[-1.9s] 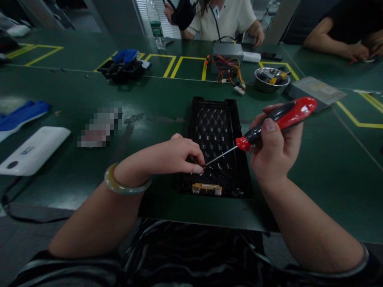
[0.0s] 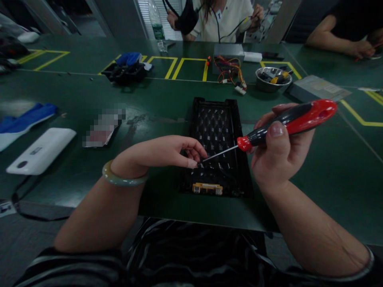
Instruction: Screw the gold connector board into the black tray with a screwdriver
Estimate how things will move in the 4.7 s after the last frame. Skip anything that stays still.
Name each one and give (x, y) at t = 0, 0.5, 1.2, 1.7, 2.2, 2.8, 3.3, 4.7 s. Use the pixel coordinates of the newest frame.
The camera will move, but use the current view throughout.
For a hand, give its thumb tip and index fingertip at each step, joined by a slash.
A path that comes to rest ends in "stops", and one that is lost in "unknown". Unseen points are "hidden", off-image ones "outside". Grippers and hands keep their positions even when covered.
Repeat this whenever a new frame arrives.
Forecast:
red and black screwdriver: (269, 132) (273, 133) (267, 136) (243, 144) (239, 147) (232, 154) (235, 156) hidden
left hand: (197, 166)/(205, 159) (197, 164)/(205, 160) (195, 169)/(204, 166) (194, 173)/(202, 176) (194, 173)/(204, 174) (192, 174)/(203, 176) (193, 174)/(203, 175) (201, 162)/(208, 161)
right hand: (270, 126)/(281, 110) (277, 128)/(286, 113) (267, 134)/(280, 117) (239, 142)/(245, 122) (232, 149)/(241, 127) (216, 178)/(223, 130) (217, 200)/(225, 153) unknown

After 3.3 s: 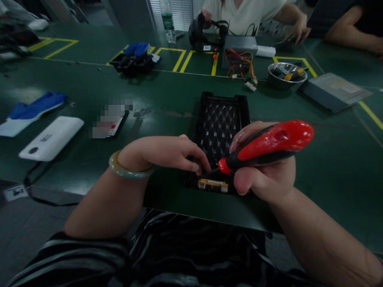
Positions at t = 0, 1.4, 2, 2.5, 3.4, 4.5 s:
red and black screwdriver: (251, 153) hidden (292, 130) (298, 132) hidden (296, 146)
left hand: (199, 170)/(210, 171) (208, 159)/(215, 157) (215, 170)/(220, 169) (223, 171)/(226, 171) (227, 177)/(226, 177) (225, 177)/(225, 179)

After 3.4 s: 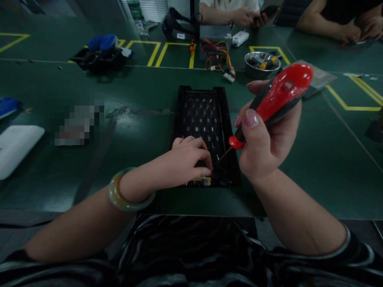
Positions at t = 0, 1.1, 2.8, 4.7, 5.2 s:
red and black screwdriver: hidden (251, 130) (243, 102) hidden hidden
left hand: (209, 171)/(208, 171) (205, 171)/(207, 173) (204, 152)/(205, 154) (213, 173)/(214, 175) (212, 172)/(209, 174)

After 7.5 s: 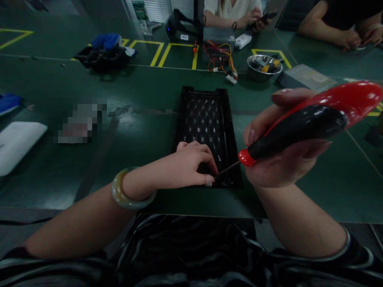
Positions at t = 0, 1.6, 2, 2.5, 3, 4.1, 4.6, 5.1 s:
red and black screwdriver: (286, 134) (303, 117) (245, 105) (212, 134) (359, 161) stops
black plastic tray: (205, 136) (205, 136) (205, 136) (205, 136) (205, 136) hidden hidden (349, 160)
left hand: (216, 182)/(214, 176) (220, 185)/(217, 174) (222, 168)/(215, 165) (139, 90)/(126, 84) (114, 88)/(89, 84) (142, 98)/(146, 92) (141, 99)/(147, 94) (142, 101)/(147, 95)
right hand: (323, 148)/(273, 112) (358, 101)/(359, 52) (238, 109)/(252, 80) (217, 145)/(199, 140) (228, 127)/(222, 118) unknown

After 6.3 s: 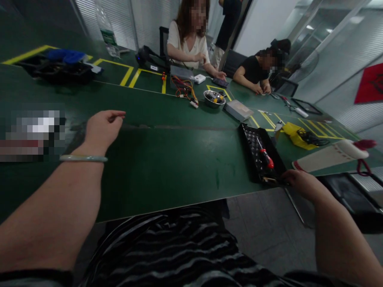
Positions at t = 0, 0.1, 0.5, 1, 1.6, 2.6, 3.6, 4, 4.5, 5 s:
black plastic tray: (262, 155) (263, 155) (262, 154) (262, 153) (262, 153) (262, 153) (225, 151) (210, 150) (176, 146) (174, 145)
gold connector board: (269, 179) (269, 179) (269, 179) (269, 179) (266, 178) (269, 178) (167, 156) stops
left hand: (120, 119)/(124, 114) (121, 119)/(125, 115) (121, 119)/(125, 115) (122, 121)/(125, 116) (123, 121)/(126, 116) (124, 121)/(126, 117) (126, 120)/(129, 116) (126, 121)/(129, 117) (131, 120)/(134, 118) (137, 123)/(140, 120)
right hand: (286, 180)/(282, 178) (286, 179)/(281, 178) (274, 176)/(278, 180) (278, 172)/(275, 169) (267, 178)/(263, 177) (271, 178)/(268, 179) unknown

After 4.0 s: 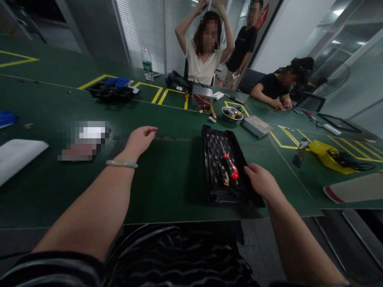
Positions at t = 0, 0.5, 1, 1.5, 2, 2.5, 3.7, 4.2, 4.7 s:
black plastic tray: (227, 165) (194, 158) stops
gold connector board: (224, 175) (224, 175) (224, 175) (189, 173) (188, 166) (190, 176) (188, 180) (188, 197) (189, 197)
left hand: (155, 133)/(157, 130) (159, 133)/(161, 131) (163, 136)/(166, 133) (177, 145)/(179, 141) stops
right hand: (245, 167)/(248, 177) (212, 158)/(214, 161) (193, 166)/(188, 168) (191, 167)/(192, 166) (190, 167)/(185, 157) (188, 173)/(192, 167) (189, 172)/(191, 173) (190, 187)/(191, 188) (189, 189)/(191, 191)

